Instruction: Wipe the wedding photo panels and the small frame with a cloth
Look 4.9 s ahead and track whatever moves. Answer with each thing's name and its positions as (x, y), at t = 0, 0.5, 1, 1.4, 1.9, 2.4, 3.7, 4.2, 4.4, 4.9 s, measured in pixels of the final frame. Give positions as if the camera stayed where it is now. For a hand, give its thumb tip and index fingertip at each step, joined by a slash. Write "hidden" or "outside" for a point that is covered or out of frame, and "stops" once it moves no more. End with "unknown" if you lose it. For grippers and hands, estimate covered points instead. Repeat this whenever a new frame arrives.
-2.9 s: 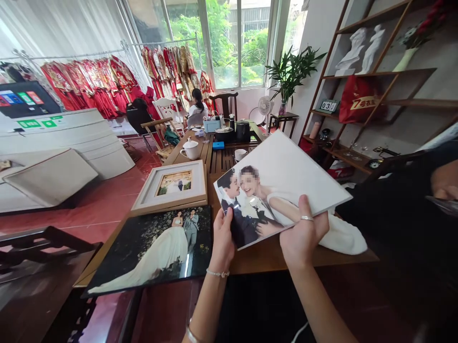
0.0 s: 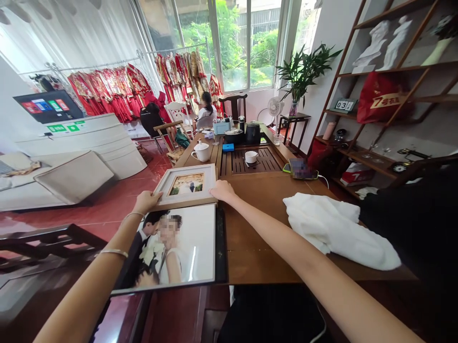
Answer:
small wooden frame with golden-toned wedding photo: (187, 184) (197, 170) (235, 166) (245, 192) (263, 203) (282, 217) (284, 212) stops
white cloth: (335, 228) (335, 228) (335, 228) (335, 228) (377, 222) hidden (305, 207) (263, 204) (270, 222) (288, 215)
left hand: (163, 194)/(157, 201) (171, 176)/(166, 184) (211, 177)/(203, 178) (216, 200)/(207, 199) (231, 210)/(221, 207) (250, 225)/(238, 217) (249, 226)/(244, 211) (245, 225)/(239, 210) (247, 225)/(236, 210) (239, 224)/(238, 215)
right hand: (209, 193)/(214, 189) (225, 180)/(228, 181) (271, 183)/(279, 187) (290, 218)/(293, 212) (368, 217)/(375, 204) unknown

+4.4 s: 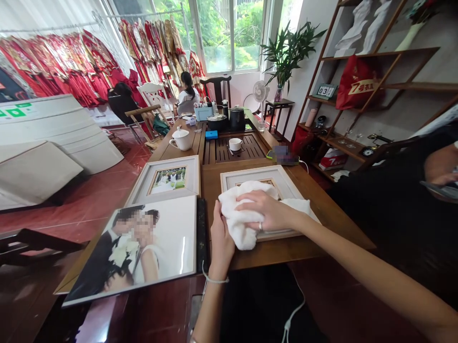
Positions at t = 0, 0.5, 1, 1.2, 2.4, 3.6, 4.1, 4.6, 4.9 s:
white cloth: (250, 210) (269, 202) (262, 200) (274, 207) (286, 191) (277, 189) (282, 203) (249, 185) (253, 191)
right hand: (246, 223)/(236, 212) (257, 203)/(251, 193) (249, 204)/(243, 194) (267, 214)/(257, 205) (278, 190)/(271, 180) (272, 196)/(263, 185) (273, 215)/(268, 205) (239, 190)/(228, 179) (246, 204)/(232, 198)

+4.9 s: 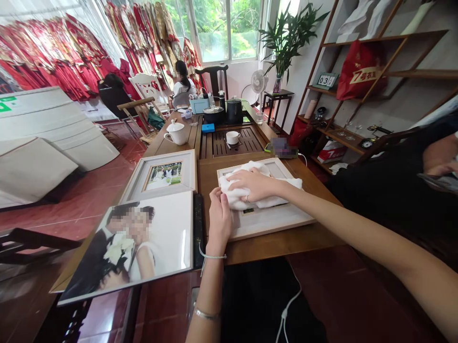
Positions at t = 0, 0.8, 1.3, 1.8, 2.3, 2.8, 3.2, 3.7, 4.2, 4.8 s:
white cloth: (250, 186) (288, 184) (248, 168) (245, 182) (265, 211) (308, 199) (290, 176) (266, 201) (274, 185) (288, 190)
left hand: (223, 194)/(224, 190) (228, 202)/(225, 188) (228, 202)/(223, 186) (224, 201)/(215, 184) (219, 192)/(228, 190) (232, 204)/(228, 187) (230, 205)/(224, 185) (230, 205)/(224, 185) (229, 206)/(227, 185) (230, 207)/(233, 192)
right hand: (243, 199)/(229, 193) (284, 184)/(274, 180) (239, 174)/(225, 168) (243, 192)/(226, 194) (263, 236)/(244, 242) (305, 215)/(289, 210) (277, 175)/(269, 166) (257, 211)/(244, 200) (259, 189)/(252, 179) (279, 191)/(272, 181)

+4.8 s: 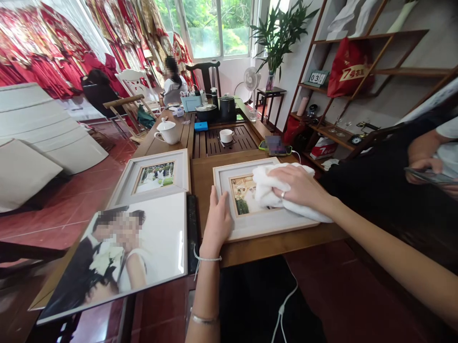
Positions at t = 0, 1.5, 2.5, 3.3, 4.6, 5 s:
white cloth: (283, 189) (259, 174) (272, 216) (266, 172) (282, 181) (280, 217)
right hand: (274, 189)/(266, 179) (241, 177)/(234, 164) (281, 228)/(249, 221) (263, 175)/(251, 159) (277, 185)/(266, 170) (287, 230)/(261, 211)

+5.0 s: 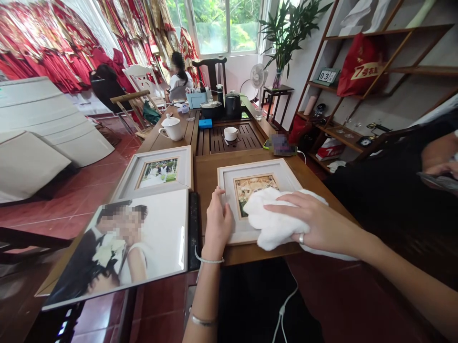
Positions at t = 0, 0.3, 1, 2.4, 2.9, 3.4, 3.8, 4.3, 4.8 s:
white cloth: (283, 218) (262, 220) (266, 172) (256, 190) (292, 200) (263, 171) (260, 204) (247, 179) (276, 220)
left hand: (226, 204)/(227, 192) (228, 204)/(227, 193) (227, 205)/(227, 194) (226, 207)/(229, 197) (226, 205)/(228, 197) (226, 206)/(232, 205) (219, 199)/(221, 192) (219, 190)/(218, 187) (228, 197)/(220, 184)
right hand: (289, 231)/(264, 211) (269, 241)/(241, 219) (258, 175)/(250, 160) (251, 198)/(235, 185) (297, 209)/(273, 198) (257, 177)/(242, 165) (260, 220)/(236, 208) (244, 184)/(229, 174) (291, 233)/(255, 237)

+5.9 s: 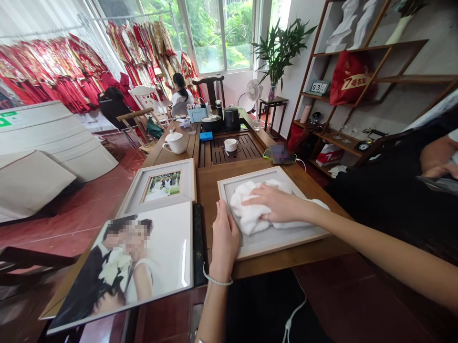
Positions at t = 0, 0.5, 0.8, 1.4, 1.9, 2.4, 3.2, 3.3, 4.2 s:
white cloth: (263, 206) (286, 185) (267, 177) (271, 182) (259, 194) (304, 213) (309, 213) (305, 215) (262, 238)
left hand: (230, 216)/(224, 199) (229, 217)/(224, 197) (229, 218)/(225, 198) (231, 219)/(236, 205) (231, 217)/(229, 200) (230, 216)/(226, 199) (231, 216)/(224, 198) (231, 216)/(225, 198) (232, 211)/(233, 199)
right hand: (262, 216)/(241, 206) (280, 188)/(267, 177) (260, 182)/(246, 171) (269, 193)/(252, 188) (262, 205)/(242, 201) (318, 221)/(288, 219) (319, 225)/(291, 219) unknown

